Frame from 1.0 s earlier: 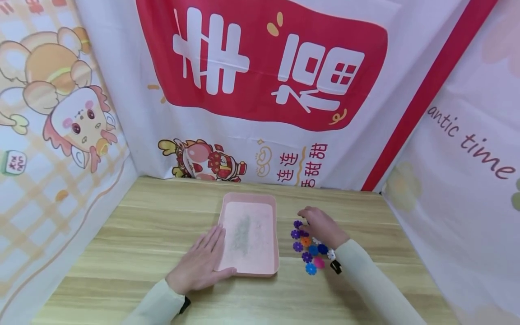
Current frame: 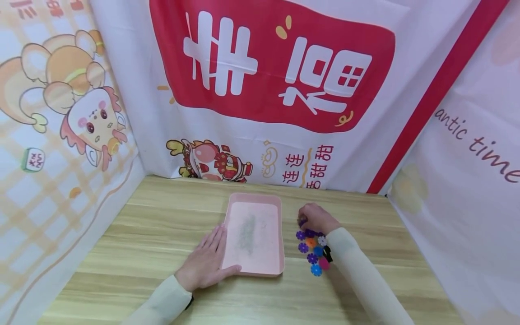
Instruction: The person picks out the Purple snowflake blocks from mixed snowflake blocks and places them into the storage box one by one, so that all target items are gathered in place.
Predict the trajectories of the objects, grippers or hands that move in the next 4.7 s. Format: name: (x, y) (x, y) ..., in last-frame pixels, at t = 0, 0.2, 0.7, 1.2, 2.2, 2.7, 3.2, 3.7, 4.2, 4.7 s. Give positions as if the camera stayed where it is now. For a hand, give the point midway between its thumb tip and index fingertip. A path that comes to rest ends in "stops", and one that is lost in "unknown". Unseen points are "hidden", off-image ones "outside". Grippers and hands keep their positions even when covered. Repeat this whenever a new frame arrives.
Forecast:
purple snowflake block: (302, 222) (302, 224) (295, 214) (278, 202) (242, 206) stops
right hand: (295, 224) (296, 223) (291, 211) (274, 199) (242, 204) (242, 209) (256, 207) (283, 216) (293, 231) (292, 234)

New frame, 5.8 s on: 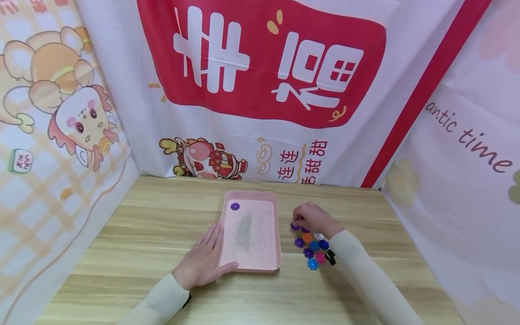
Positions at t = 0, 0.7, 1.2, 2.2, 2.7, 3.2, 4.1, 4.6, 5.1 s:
purple snowflake block: (295, 227) (277, 211) (255, 212) (235, 217) stops
right hand: (290, 225) (274, 209) (252, 209) (234, 213) (240, 210) (275, 215) (290, 243) (289, 241) (290, 237)

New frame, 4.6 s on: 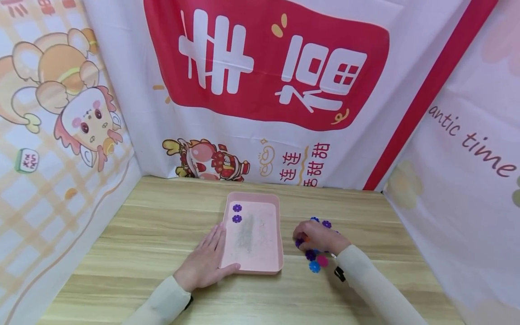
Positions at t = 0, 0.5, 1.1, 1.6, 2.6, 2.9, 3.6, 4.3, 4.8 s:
purple snowflake block: (299, 243) (300, 241) (284, 223) (260, 225) (237, 230) stops
right hand: (291, 243) (292, 239) (282, 220) (257, 222) (235, 225) (235, 225) (263, 229) (301, 252) (301, 254)

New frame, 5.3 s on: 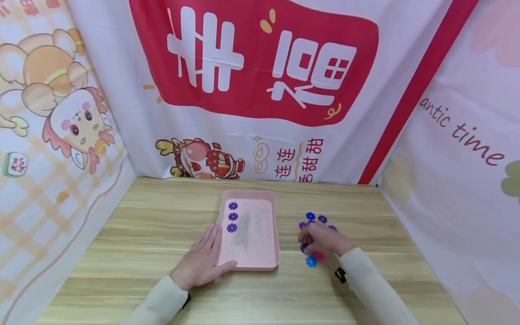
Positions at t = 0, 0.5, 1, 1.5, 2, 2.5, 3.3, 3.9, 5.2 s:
purple snowflake block: (305, 247) (302, 246) (295, 237) (283, 225) (251, 225) (234, 236) (231, 240) stops
right hand: (297, 247) (296, 245) (294, 234) (282, 223) (251, 224) (231, 232) (230, 234) (257, 221) (315, 219)

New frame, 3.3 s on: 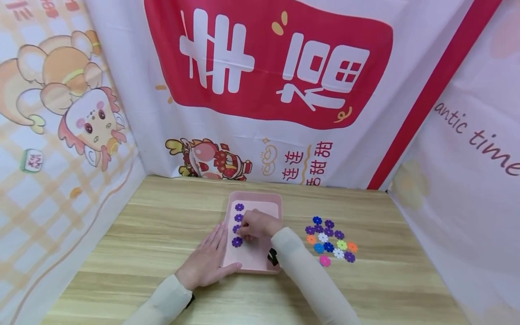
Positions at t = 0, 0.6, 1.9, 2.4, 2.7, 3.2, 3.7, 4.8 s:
purple snowflake block: (329, 224) (329, 224) (328, 224) (328, 224) (329, 222) (318, 217) (288, 220) (235, 259)
right hand: (236, 236) (263, 224) (322, 223) (321, 223) (324, 221) (316, 214) (285, 218) (233, 253)

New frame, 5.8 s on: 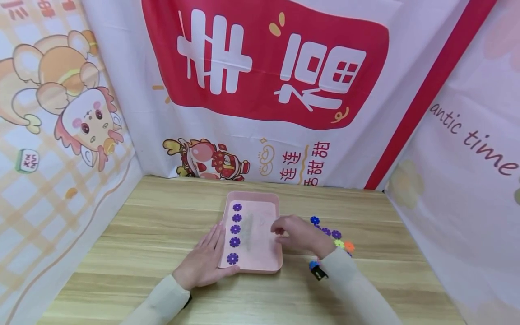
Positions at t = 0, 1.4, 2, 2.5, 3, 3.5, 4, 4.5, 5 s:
purple snowflake block: hidden (346, 255) (347, 255) (349, 259) (326, 236) (287, 217) (271, 207) (265, 208) (265, 207)
right hand: (268, 237) (341, 258) (344, 257) (345, 255) (321, 234) (284, 215) (267, 205) (261, 206) (259, 205)

